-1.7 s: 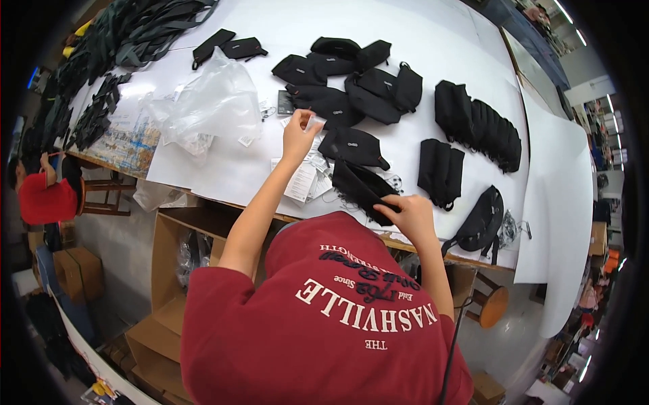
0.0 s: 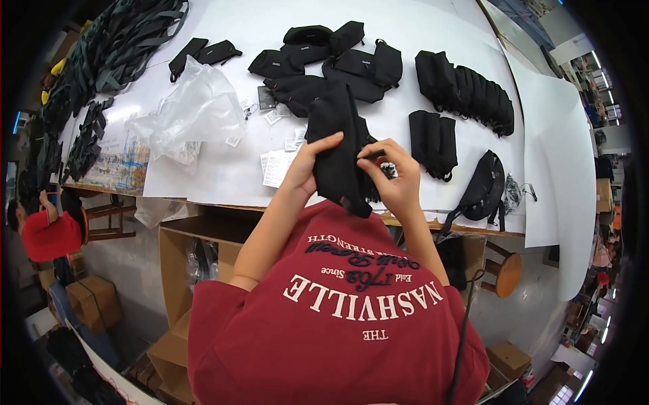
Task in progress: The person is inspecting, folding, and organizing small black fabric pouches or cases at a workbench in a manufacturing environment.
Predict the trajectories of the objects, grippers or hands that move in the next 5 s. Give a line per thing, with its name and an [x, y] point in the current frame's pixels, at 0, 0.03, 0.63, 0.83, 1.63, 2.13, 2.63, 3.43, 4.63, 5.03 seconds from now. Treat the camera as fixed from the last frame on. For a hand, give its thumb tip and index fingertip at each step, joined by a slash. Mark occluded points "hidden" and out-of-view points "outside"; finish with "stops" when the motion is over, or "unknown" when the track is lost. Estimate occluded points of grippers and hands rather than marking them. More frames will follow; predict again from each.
black fabric zip pouch: [338, 150] [335, 148] [330, 139] [335, 145] [324, 135] [337, 135] [352, 164] [349, 194] [352, 210] [350, 212]
left hand: [339, 137]/[346, 133] [336, 134]/[344, 132] [331, 128]/[340, 123] [334, 129]/[342, 124] [320, 118]/[335, 122] [313, 118]/[330, 118] [315, 158]/[311, 129] [327, 186]/[329, 171] [329, 207]/[326, 205] [332, 207]/[328, 203]
right hand: [366, 159]/[368, 153] [363, 166]/[364, 160] [358, 184]/[359, 176] [357, 178]/[359, 170] [345, 177]/[348, 170] [362, 170]/[356, 144] [393, 171]/[398, 151] [389, 191]/[389, 180] [391, 226]/[392, 199] [380, 208]/[382, 202]

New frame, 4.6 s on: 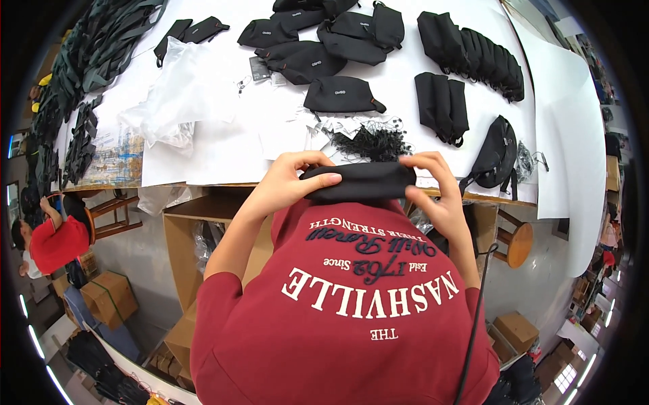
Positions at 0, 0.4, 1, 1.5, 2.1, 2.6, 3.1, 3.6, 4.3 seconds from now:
black fabric zip pouch: [360, 181] [357, 183] [363, 186] [381, 158] [465, 112] [469, 115] stops
black and white paper hang tag: [283, 140] [283, 140] [283, 140] [283, 140] [283, 140] [288, 137] [284, 131] [293, 131] [292, 134]
thin black tag string: hidden hidden hidden hidden hidden hidden hidden [395, 132] [427, 149]
left hand: [335, 179]/[331, 177] [338, 178]/[334, 174] [323, 174]/[326, 172] [297, 136]/[299, 134] [290, 145]/[259, 132] [279, 143]/[261, 133] [278, 138]/[269, 135] [290, 139]/[285, 131] [295, 130]/[284, 125]
right hand: [404, 198]/[403, 167] [390, 177]/[391, 171] [398, 183]/[398, 179] [421, 162]/[418, 165] [468, 127]/[472, 128] [474, 126]/[477, 127] [411, 128]/[413, 124] [398, 125]/[401, 125] [441, 150]/[442, 147]

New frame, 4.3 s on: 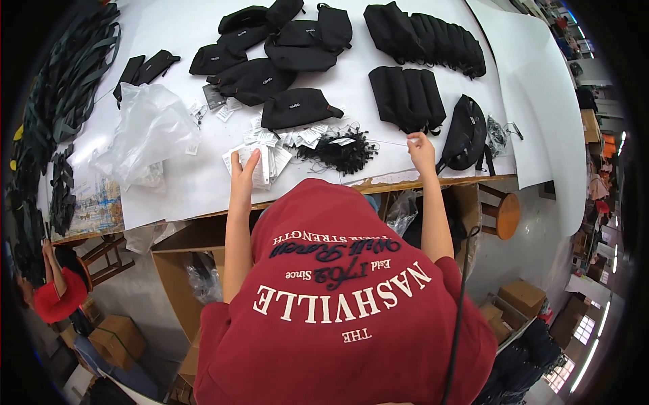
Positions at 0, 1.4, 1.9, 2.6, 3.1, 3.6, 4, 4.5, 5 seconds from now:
black fabric zip pouch: [297, 108] [297, 108] [297, 108] [297, 108] [297, 108] [297, 108] [302, 109] [297, 104] [323, 134]
black and white paper hang tag: [246, 164] [272, 162] [293, 171] [335, 201] [361, 208] [363, 169] [412, 156] [360, 123] [377, 119]
thin black tag string: [393, 143] [374, 143] [320, 147] [329, 171] [343, 167] [354, 130] [360, 122] [367, 114] hidden
left hand: [255, 152]/[246, 148] [291, 162]/[276, 148] [310, 166]/[303, 151] [311, 169]/[317, 169] [327, 167]/[328, 168] [341, 105]/[345, 110] [314, 105]/[314, 94] [328, 110]/[328, 103] [316, 134]/[315, 130]
right hand: [407, 141]/[408, 138] [374, 143]/[377, 146] [324, 157]/[330, 153] [335, 173]/[338, 167] [347, 178]/[349, 171] [368, 152]/[363, 156] [401, 146]/[395, 149] [364, 123]/[362, 129] [334, 127]/[334, 125]

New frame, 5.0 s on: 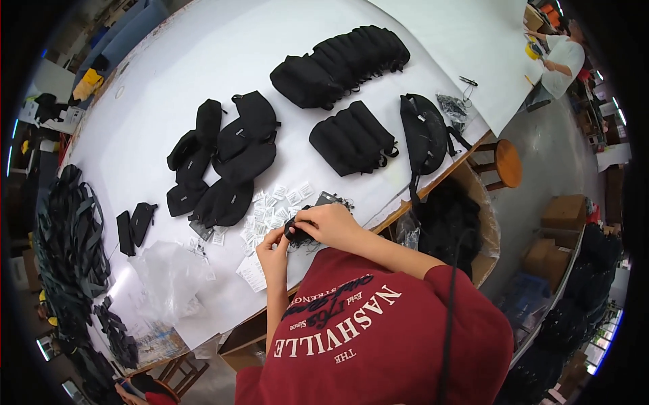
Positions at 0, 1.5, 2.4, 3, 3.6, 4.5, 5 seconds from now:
black fabric zip pouch: [296, 233] [376, 182] [346, 195] [351, 202] [377, 216] [378, 182] [373, 191]
black and white paper hang tag: [328, 200] [402, 167] [376, 164] [408, 174] [421, 177] stops
left hand: [292, 232]/[290, 228] [380, 174]/[376, 176] [350, 197]/[340, 182] [340, 194]/[334, 186] [374, 207]/[369, 203] [384, 168]/[379, 170] [376, 175]/[372, 184]
right hand: [300, 226]/[299, 222] [384, 164]/[378, 159] [374, 163]/[368, 161] [405, 175]/[402, 173] [458, 148]/[457, 154] stops

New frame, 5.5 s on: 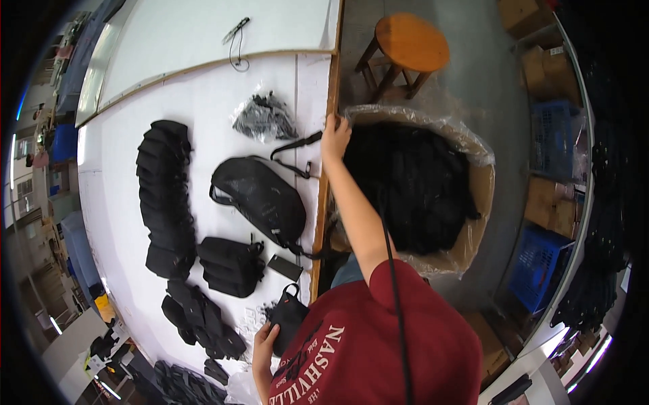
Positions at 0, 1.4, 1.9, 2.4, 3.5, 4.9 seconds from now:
black fabric zip pouch: [287, 318] [296, 341] [282, 334] [287, 339] [279, 323] [279, 326]
black and white paper hang tag: [285, 267] [285, 267] [285, 267] [296, 298] [271, 302] [266, 326]
thin black tag string: hidden [298, 259] hidden hidden [259, 296] hidden
left hand: [277, 327]/[281, 326] [285, 348]/[286, 344] [279, 348]/[273, 345] [283, 349]/[283, 348] [275, 334]/[274, 335] [286, 339]/[279, 337]
right hand: [335, 120]/[343, 123] [353, 258]/[354, 256] [310, 283]/[288, 271] [277, 292]/[283, 286] [260, 295]/[256, 294] [272, 318]/[274, 305]

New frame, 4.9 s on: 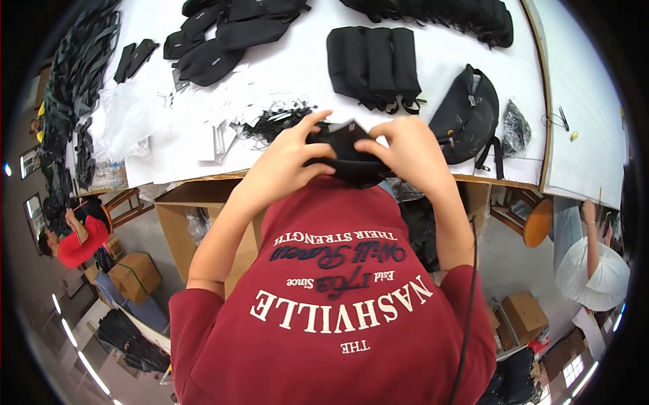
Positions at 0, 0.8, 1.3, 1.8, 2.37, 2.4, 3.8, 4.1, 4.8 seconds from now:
black fabric zip pouch: [350, 157] [358, 142] [344, 103] [312, 93] [343, 140] [342, 140] [339, 151] [334, 141] [287, 109]
left hand: [328, 168]/[329, 157] [292, 86]/[286, 77] [323, 99]/[287, 69] [314, 94]/[314, 78] [345, 122]/[352, 109] [343, 120]/[350, 108] [337, 94]/[343, 96] [316, 72]/[325, 74] [262, 34]/[275, 41]
right hand: [366, 146]/[380, 146] [380, 161]/[385, 158] [371, 138]/[367, 121] [380, 124]/[373, 113] [381, 83]/[384, 76] [380, 84]/[384, 78] [349, 109]/[356, 93] [349, 114]/[355, 104] [337, 174]/[338, 153]

